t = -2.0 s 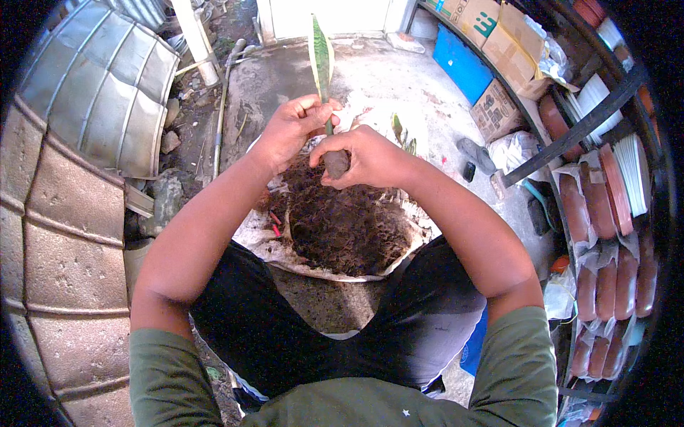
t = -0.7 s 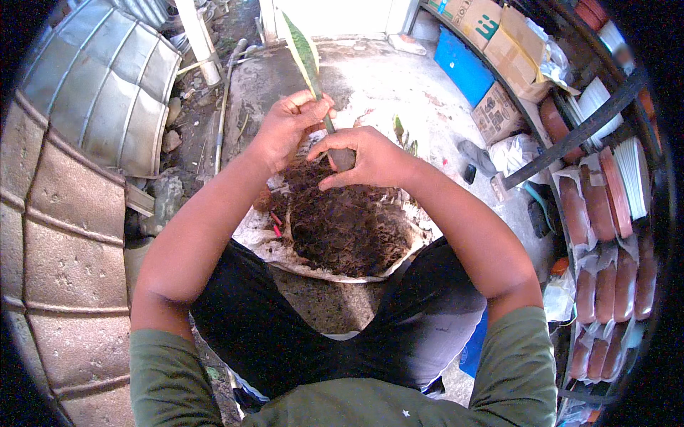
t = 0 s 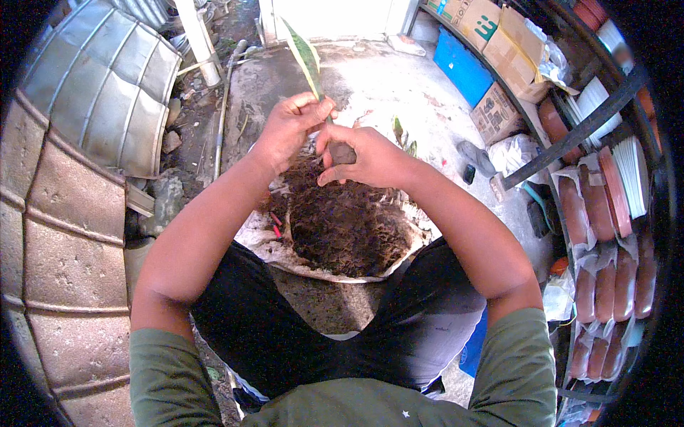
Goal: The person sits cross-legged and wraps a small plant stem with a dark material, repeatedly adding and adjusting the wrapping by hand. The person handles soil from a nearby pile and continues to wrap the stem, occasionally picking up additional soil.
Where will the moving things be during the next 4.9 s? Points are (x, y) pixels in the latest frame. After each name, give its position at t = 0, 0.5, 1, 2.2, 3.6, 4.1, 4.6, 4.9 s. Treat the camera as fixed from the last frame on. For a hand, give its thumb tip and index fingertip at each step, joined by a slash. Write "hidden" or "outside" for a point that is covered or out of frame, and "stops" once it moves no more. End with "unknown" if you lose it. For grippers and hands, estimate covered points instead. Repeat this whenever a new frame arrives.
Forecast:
snake plant leaf cutting with soil ball: (315, 88) (313, 85) (316, 81) (311, 77) (308, 76) (305, 77) stops
right hand: (320, 174)/(322, 148) (325, 155)/(324, 151) (319, 150)/(336, 162) (327, 135)/(337, 152) (332, 139)/(325, 140) (328, 131)/(319, 138) (318, 137)/(327, 155) (318, 138)/(340, 152)

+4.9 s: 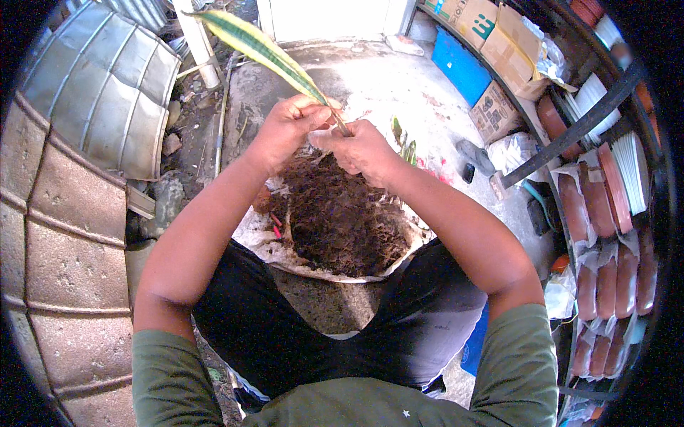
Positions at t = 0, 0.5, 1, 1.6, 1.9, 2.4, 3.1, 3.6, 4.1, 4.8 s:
snake plant leaf cutting with soil ball: (297, 79) (303, 80) (313, 79) (307, 85) (309, 86) (313, 79) (302, 81) (301, 78) (303, 80) (311, 80)
left hand: (330, 111)/(336, 107) (324, 110)/(329, 110) (335, 113)/(323, 120) (326, 111)/(324, 113) (335, 115)/(329, 116) (327, 114)/(334, 110) (332, 115)/(332, 112) (323, 105)/(317, 112) (327, 105)/(322, 112) (325, 107)/(325, 112)
right hand: (315, 138)/(337, 151) (319, 140)/(319, 143) (316, 141)/(329, 154) (318, 140)/(325, 150) (315, 142)/(331, 164) (316, 141)/(321, 149) (320, 134)/(332, 153) (315, 137)/(318, 147) (318, 128)/(328, 157) (318, 138)/(325, 150)

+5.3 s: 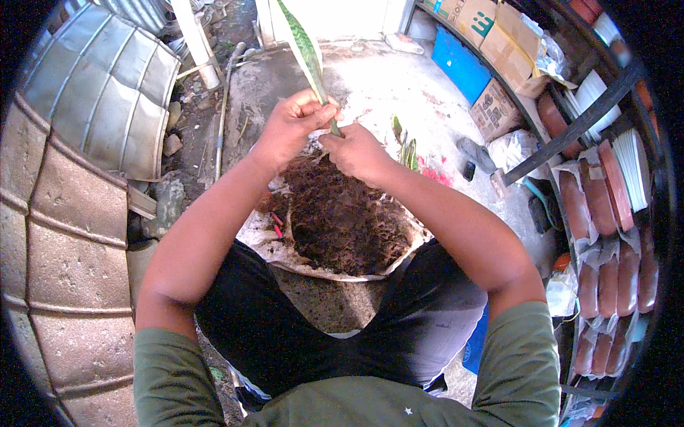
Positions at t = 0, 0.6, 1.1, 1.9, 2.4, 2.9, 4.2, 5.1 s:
snake plant leaf cutting with soil ball: (316, 82) (301, 76) (303, 73) (291, 81) (286, 83) (296, 79) (292, 101) (294, 83)
handful of dark soil: hidden hidden hidden hidden hidden hidden (345, 201) (345, 149)
left hand: (334, 108)/(336, 110) (326, 102)/(325, 101) (328, 104)/(328, 96) (324, 102)/(321, 98) (316, 95)/(318, 102) (324, 102)/(330, 106) (308, 116)/(313, 118) (314, 116)/(317, 113)
right hand: (319, 140)/(331, 156) (315, 138)/(326, 139) (317, 133)/(318, 149) (325, 129)/(322, 139) (326, 117)/(324, 136) (342, 104)/(321, 138) (343, 206)/(349, 194) (339, 152)/(337, 145)

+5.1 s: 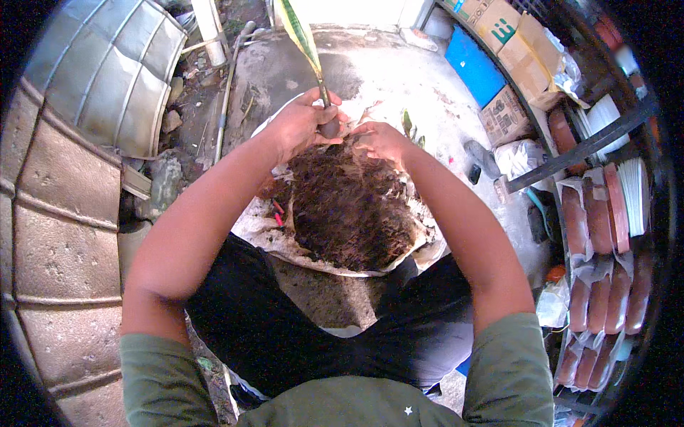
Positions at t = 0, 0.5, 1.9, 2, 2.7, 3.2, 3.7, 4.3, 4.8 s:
snake plant leaf cutting with soil ball: (316, 66) (326, 60) (361, 64) (362, 64) (374, 64) (380, 64) (359, 62) (377, 64) (352, 61)
handful of dark soil: (360, 141) (375, 123) (385, 123) (387, 122) (391, 125) (401, 122) (390, 118) (399, 119) (391, 113)
left hand: (335, 104)/(338, 101) (339, 97)/(349, 103) (368, 113)/(371, 115) (369, 112)/(371, 115) (372, 129)/(379, 128) (379, 126)/(387, 125) (370, 117)/(374, 120) (376, 122)/(385, 127) (361, 106)/(372, 106)
right hand: (354, 144)/(351, 136) (367, 122)/(366, 115) (364, 134)/(368, 125) (367, 134)/(367, 123) (371, 142)/(374, 129) (385, 133)/(382, 125) (372, 129)/(371, 118) (385, 130)/(379, 123) (375, 120)/(366, 103)

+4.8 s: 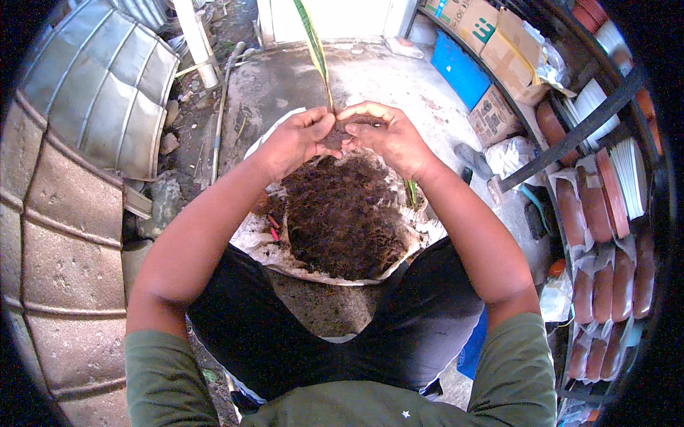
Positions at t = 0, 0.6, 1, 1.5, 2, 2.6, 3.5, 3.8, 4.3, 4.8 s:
snake plant leaf cutting with soil ball: (325, 78) (350, 76) (352, 77) (325, 70) (334, 67) (333, 70) (344, 78) (348, 80) (338, 79) (343, 80)
handful of dark soil: (364, 124) (374, 134) (381, 124) (394, 121) hidden hidden hidden hidden hidden hidden
left hand: (336, 120)/(348, 118) (352, 145)/(359, 137) (354, 141)/(365, 128) (335, 126)/(340, 114) (339, 129)/(336, 123) (352, 141)/(358, 114) (346, 149)/(358, 134) (349, 151)/(364, 133) (349, 144)/(347, 126) (339, 107)/(348, 110)
right hand: (349, 132)/(341, 116) (357, 148)/(350, 135) (365, 136)/(358, 126) (383, 130)/(376, 122) (363, 164)/(366, 150) (348, 115)/(333, 114) (353, 123)/(332, 121) (345, 128)/(332, 123) (343, 119)/(328, 120) (339, 126)/(331, 118)

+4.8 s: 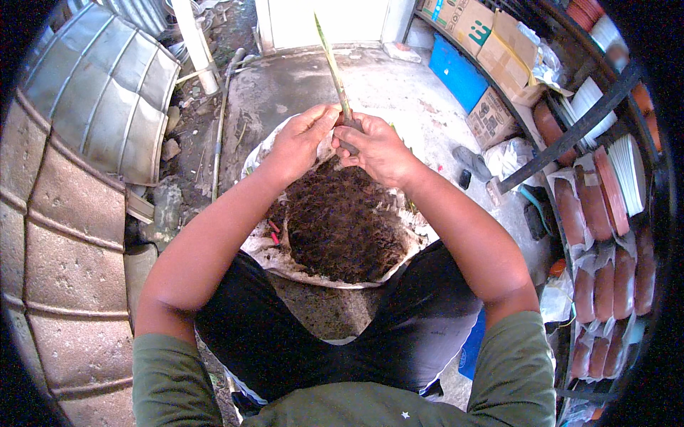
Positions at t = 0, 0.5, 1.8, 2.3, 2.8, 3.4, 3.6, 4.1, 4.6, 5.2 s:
snake plant leaf cutting with soil ball: (339, 85) (319, 83) (276, 92) (307, 89) (303, 89) (307, 89) (315, 88) (310, 96) (318, 95) (313, 93)
left hand: (335, 112)/(345, 115) (331, 111)/(343, 106) (326, 117)/(332, 118) (326, 119)/(331, 123) (325, 116)/(329, 123) (331, 117)/(330, 122) (330, 116)/(331, 124) (315, 109)/(326, 123) (318, 112)/(332, 127) (324, 119)/(331, 131)
right hand: (336, 131)/(328, 123) (336, 126)/(326, 127) (348, 119)/(335, 135) (324, 149)/(318, 152) (324, 145)/(315, 149) (317, 164)/(321, 160) (316, 161)/(320, 150) (316, 183)/(306, 147) (317, 185)/(310, 151) (317, 186)/(312, 167)

